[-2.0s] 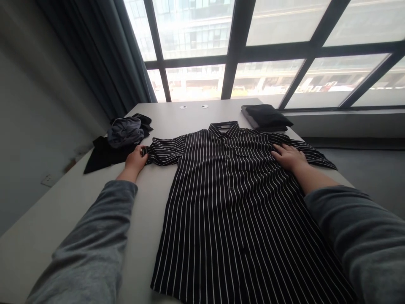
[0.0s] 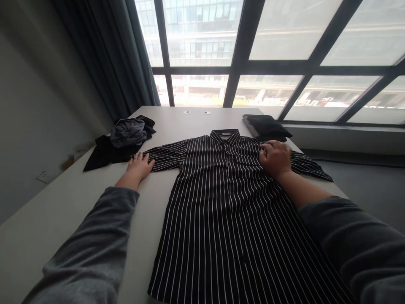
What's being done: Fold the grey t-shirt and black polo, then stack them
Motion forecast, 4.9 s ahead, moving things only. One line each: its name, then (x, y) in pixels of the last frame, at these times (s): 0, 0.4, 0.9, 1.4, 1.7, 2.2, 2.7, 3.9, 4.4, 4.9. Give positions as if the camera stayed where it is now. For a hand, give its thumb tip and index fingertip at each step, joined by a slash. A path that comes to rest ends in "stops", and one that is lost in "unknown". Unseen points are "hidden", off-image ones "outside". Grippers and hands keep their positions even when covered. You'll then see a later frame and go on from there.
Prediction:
black shirt with white stripes: (230, 198) (229, 178) (229, 163) (230, 169) (224, 159) (223, 163) (220, 183) (227, 193) stops
left hand: (154, 159)/(147, 153) (144, 168)/(139, 160) (147, 167)/(141, 161) (150, 164)/(145, 156) (151, 162)/(148, 153) (151, 164)/(147, 156) (152, 164)/(148, 156) (148, 164)/(145, 156) (155, 160)/(153, 156) (194, 155)/(188, 149)
right hand: (261, 149)/(259, 146) (167, 151)/(167, 145) (168, 150)/(170, 143) (168, 149)/(170, 142) (168, 151)/(171, 144) (171, 154)/(174, 148) (197, 141)/(202, 135) (258, 147)/(261, 141) (308, 170)/(312, 165) (261, 159)/(258, 152)

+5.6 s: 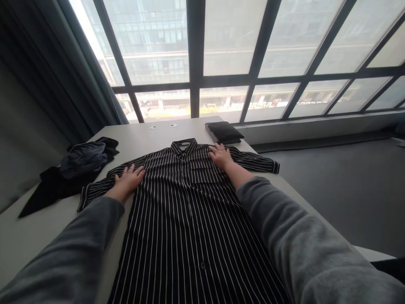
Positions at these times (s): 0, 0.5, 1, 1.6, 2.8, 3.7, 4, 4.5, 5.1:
black shirt with white stripes: (190, 201) (190, 201) (190, 201) (190, 201) (190, 201) (195, 218) (194, 216) stops
left hand: (142, 171)/(139, 167) (99, 193)/(94, 187) unknown
right hand: (211, 152)/(212, 147) (251, 159)/(257, 156) (227, 155)/(226, 148) (228, 151)/(231, 147) (246, 264)/(233, 235) (268, 298)/(251, 258) (268, 297)/(252, 260) outside outside

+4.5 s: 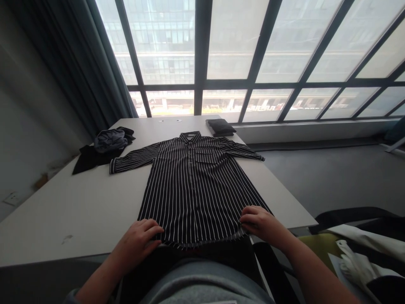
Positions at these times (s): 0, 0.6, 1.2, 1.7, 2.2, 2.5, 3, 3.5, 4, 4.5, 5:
left hand: (158, 238)/(163, 233) (179, 239)/(185, 235) (178, 232)/(183, 229) (172, 166)/(170, 161) (177, 164)/(172, 159) (203, 159)/(202, 153) (214, 161)/(210, 157) (227, 159)/(223, 154) unknown
right hand: (242, 222)/(240, 223) (216, 237)/(212, 235) (217, 231)/(213, 229) (199, 171)/(200, 162) (199, 170)/(200, 162) (209, 163)/(210, 157) (221, 170)/(227, 164) (231, 181)/(234, 173) (260, 218)/(250, 206) (262, 222)/(255, 221) (265, 219)/(261, 223)

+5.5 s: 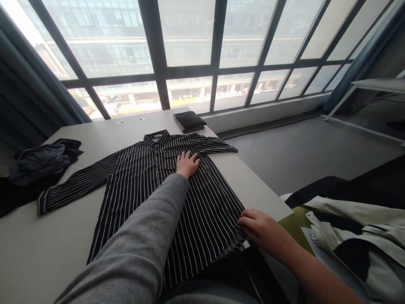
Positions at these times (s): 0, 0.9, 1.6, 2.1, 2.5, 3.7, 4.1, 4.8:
black shirt with white stripes: (168, 193) (171, 196) (170, 194) (165, 199) (162, 201) stops
left hand: (200, 158)/(196, 153) (199, 157)/(198, 153) (197, 210)/(201, 195) outside/(133, 290) (127, 301)/(133, 302) (164, 288)/(171, 282) (190, 223)/(187, 204) (178, 247)/(178, 219)
right hand: (244, 224)/(238, 226) (252, 223)/(250, 221) (259, 227)/(248, 224) (211, 247)/(204, 246) (203, 263)/(196, 256) (204, 260)/(191, 239) (206, 185)/(202, 173) (203, 180)/(203, 166)

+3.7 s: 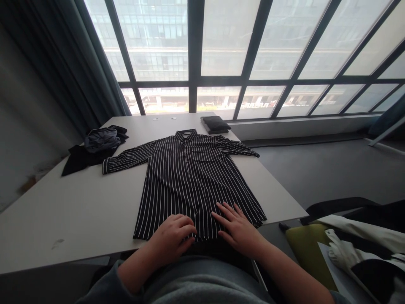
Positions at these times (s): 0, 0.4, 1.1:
left hand: (191, 236)/(195, 235) (212, 201)/(210, 188) (202, 215)/(202, 197)
right hand: (220, 232)/(211, 214) (227, 177)/(224, 168) (224, 173)/(225, 163)

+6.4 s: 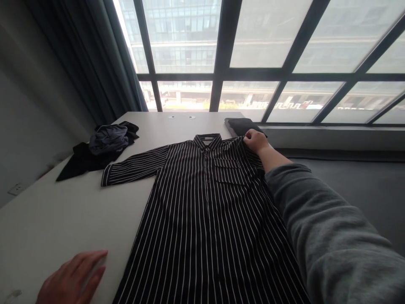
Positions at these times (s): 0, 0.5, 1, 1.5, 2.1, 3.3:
black shirt with white stripes: (208, 203) (212, 218) (214, 240) (211, 245) (211, 241) (214, 250)
left hand: (99, 266)/(105, 252) (172, 163)/(170, 166) (183, 172)/(190, 169) (172, 187)/(174, 185) (159, 183)/(161, 183) (147, 170)/(144, 168)
right hand: (246, 138)/(245, 137) (257, 157)/(254, 156) (293, 244)/(280, 240) (276, 235)/(270, 232) (287, 216)/(284, 216) (300, 213)/(313, 210)

